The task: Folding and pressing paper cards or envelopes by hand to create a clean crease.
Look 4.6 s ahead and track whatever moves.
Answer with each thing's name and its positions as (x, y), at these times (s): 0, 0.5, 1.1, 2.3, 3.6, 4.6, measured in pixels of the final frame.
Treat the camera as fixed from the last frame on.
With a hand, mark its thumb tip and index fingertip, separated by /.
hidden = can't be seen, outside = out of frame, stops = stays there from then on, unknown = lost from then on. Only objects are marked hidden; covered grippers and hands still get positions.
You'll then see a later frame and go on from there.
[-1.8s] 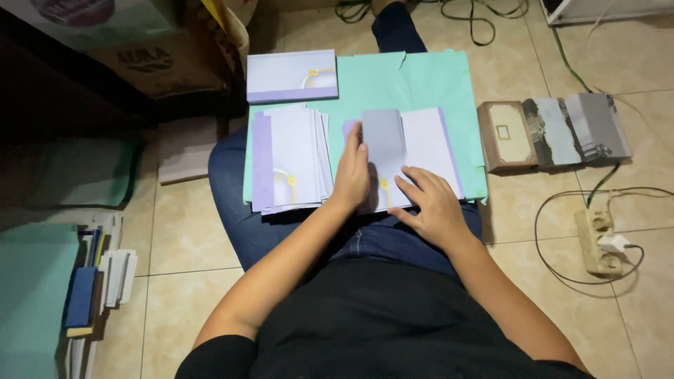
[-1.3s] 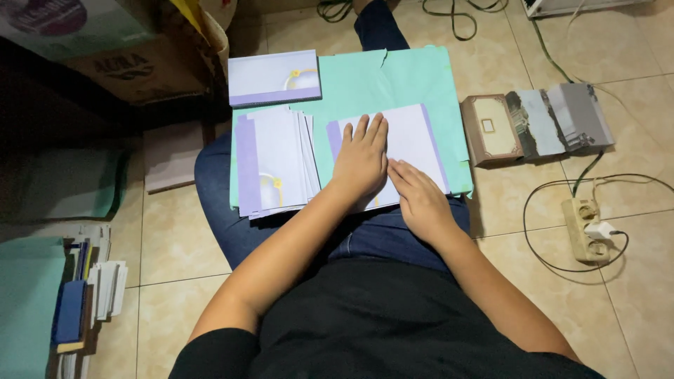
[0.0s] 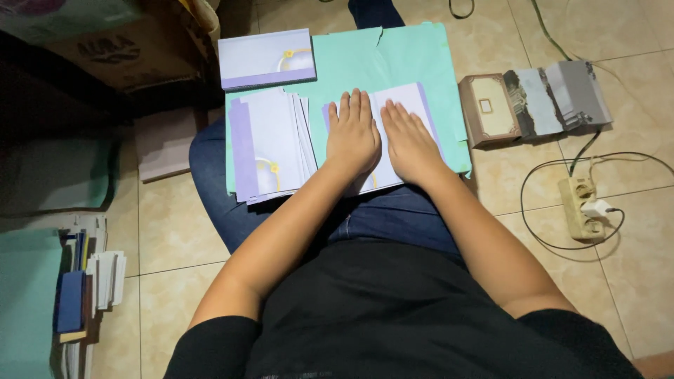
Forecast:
lavender and white paper card: (377, 142) (376, 142) (374, 141) (374, 143) (368, 130) (362, 138)
left hand: (372, 121)/(365, 95) (372, 120)/(364, 95) (371, 120)/(359, 94) (372, 119)/(362, 93) (395, 178)/(380, 140) (386, 193)/(394, 163)
right hand: (394, 136)/(383, 109) (399, 164)/(388, 136) (404, 162)/(381, 133) (394, 148)/(377, 121) (387, 117)/(378, 91) (400, 158)/(392, 137)

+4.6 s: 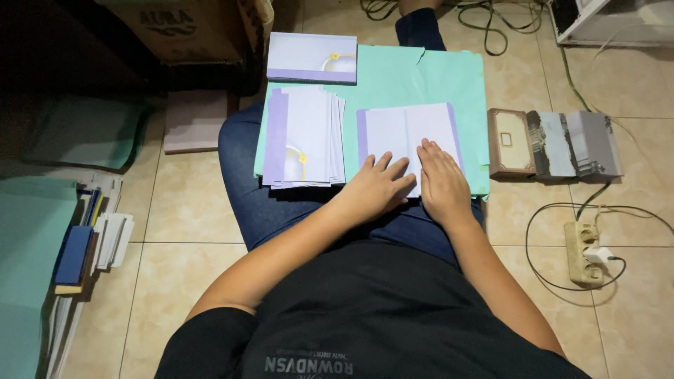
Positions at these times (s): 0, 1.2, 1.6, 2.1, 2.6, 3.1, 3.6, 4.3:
lavender and white paper card: (392, 142) (294, 136) stops
lavender and white paper card: hidden (414, 142) (413, 144) (409, 141) (418, 146) (400, 148) stops
left hand: (401, 200)/(415, 173) (413, 164)/(413, 137) (413, 167)/(418, 138) (411, 145)/(414, 146) (414, 145)/(412, 146) (407, 151)/(411, 121) (405, 132)/(403, 109) (402, 130)/(403, 106)
right hand: (423, 169)/(419, 148) (422, 169)/(424, 153) (425, 172)/(463, 148) (413, 183)/(411, 162) (402, 190)/(458, 147) (417, 183)/(407, 156) (414, 154)/(412, 126) (414, 135)/(408, 109)

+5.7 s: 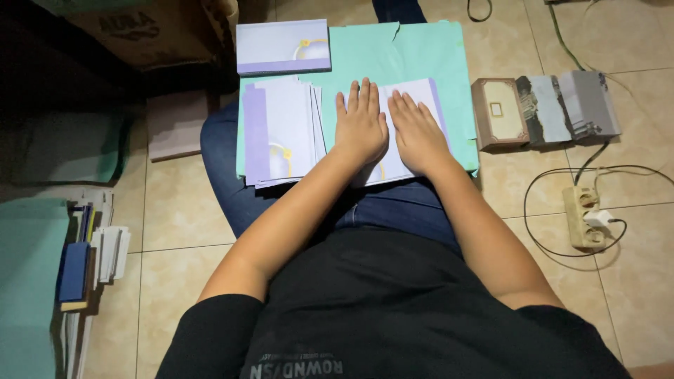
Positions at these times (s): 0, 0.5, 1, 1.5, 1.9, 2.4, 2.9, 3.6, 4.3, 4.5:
lavender and white paper card: (385, 134) (383, 132) (388, 135) (385, 134) (386, 132) (379, 128) (359, 129) (276, 132) stops
left hand: (381, 114)/(373, 87) (385, 117)/(383, 89) (387, 107)/(374, 77) (381, 106)/(368, 78) (381, 109)/(369, 83) (404, 172)/(405, 131) (355, 160)/(380, 129) (383, 143)/(386, 116) (399, 121)/(394, 115) (399, 121)/(394, 113)
right hand: (400, 126)/(390, 100) (397, 121)/(391, 94) (406, 157)/(397, 126) (405, 147)/(400, 119) (401, 114)/(392, 88) (418, 143)/(414, 120) (416, 144)/(420, 121) (412, 145)/(449, 123) (405, 155)/(404, 138) (394, 174)/(416, 144)

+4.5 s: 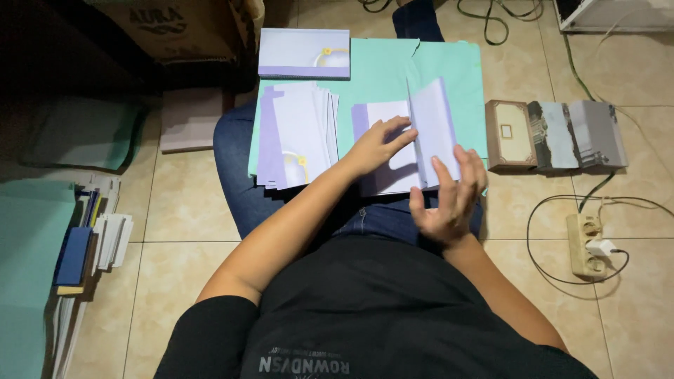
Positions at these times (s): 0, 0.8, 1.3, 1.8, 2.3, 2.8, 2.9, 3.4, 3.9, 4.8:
lavender and white paper card: (423, 139) (404, 147) (402, 147) (401, 145) (399, 146) (402, 142) (403, 142) (400, 141) (386, 148) (293, 131)
left hand: (415, 134)/(410, 125) (403, 142)/(411, 113) (399, 127)/(397, 102) (399, 125)/(402, 101) (399, 129)/(390, 102) (404, 153)/(396, 122) (406, 153)/(396, 122) (403, 152)/(399, 122) (388, 202)/(409, 171) (414, 157)/(417, 129)
right hand: (408, 186)/(432, 158) (420, 183)/(410, 153) (421, 157)/(409, 127) (416, 131)/(408, 103) (417, 147)/(411, 121) (424, 169)/(418, 140) (423, 163)/(417, 134) (419, 147)/(413, 120) (432, 163)/(430, 144) (438, 163)/(466, 147)

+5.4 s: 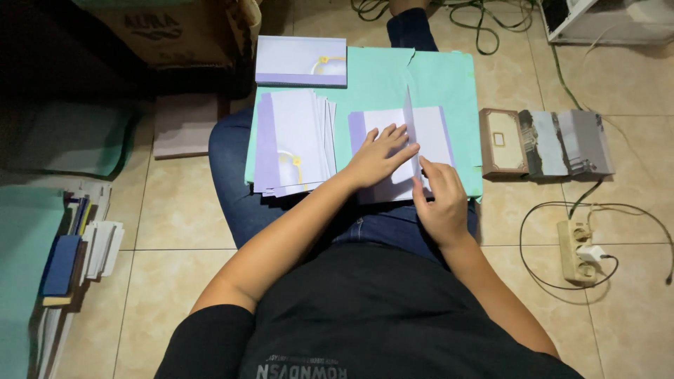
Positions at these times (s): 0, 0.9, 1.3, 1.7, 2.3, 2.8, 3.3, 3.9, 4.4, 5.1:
lavender and white paper card: (411, 142) (390, 152) stops
left hand: (417, 150)/(408, 139) (398, 149)/(385, 108) (397, 140)/(398, 113) (395, 140)/(391, 111) (394, 140)/(397, 113) (394, 140)/(390, 112) (391, 140)/(385, 110) (391, 134)/(390, 108) (397, 133)/(394, 105) (393, 147)/(387, 116)
right hand: (416, 176)/(421, 156) (412, 177)/(403, 155) (415, 180)/(403, 150) (413, 177)/(403, 149) (412, 168)/(406, 140) (409, 146)/(402, 119) (413, 153)/(401, 127) (415, 175)/(407, 148) (416, 159)/(410, 133) (409, 154)/(396, 128)

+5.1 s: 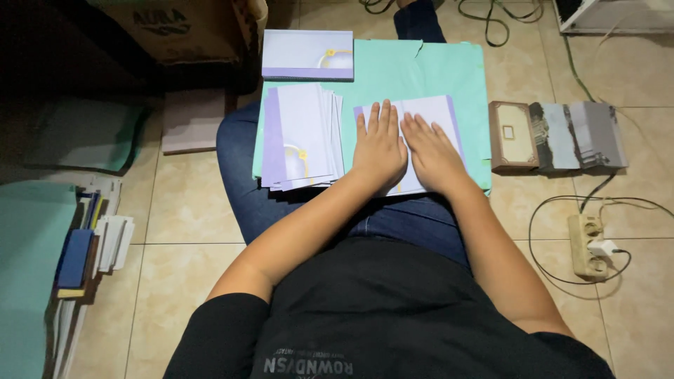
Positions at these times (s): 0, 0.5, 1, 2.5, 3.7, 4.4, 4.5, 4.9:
lavender and white paper card: (400, 147) (404, 147) (400, 147) (384, 140) (296, 136) stops
lavender and white paper card: hidden hidden hidden hidden (412, 146) (418, 133) (416, 132) (416, 141)
left hand: (399, 141)/(393, 110) (404, 134)/(401, 105) (409, 151)/(399, 120) (372, 181)/(403, 148) (413, 168)/(417, 138) (413, 132)/(417, 127) (412, 137)/(414, 127) (403, 136)/(410, 127)
right hand: (415, 148)/(402, 121) (416, 131)/(413, 104) (417, 141)/(408, 115) (440, 151)/(432, 143) (439, 166)/(467, 152) (425, 180)/(420, 153) (428, 180)/(425, 153) (419, 174)/(449, 143)

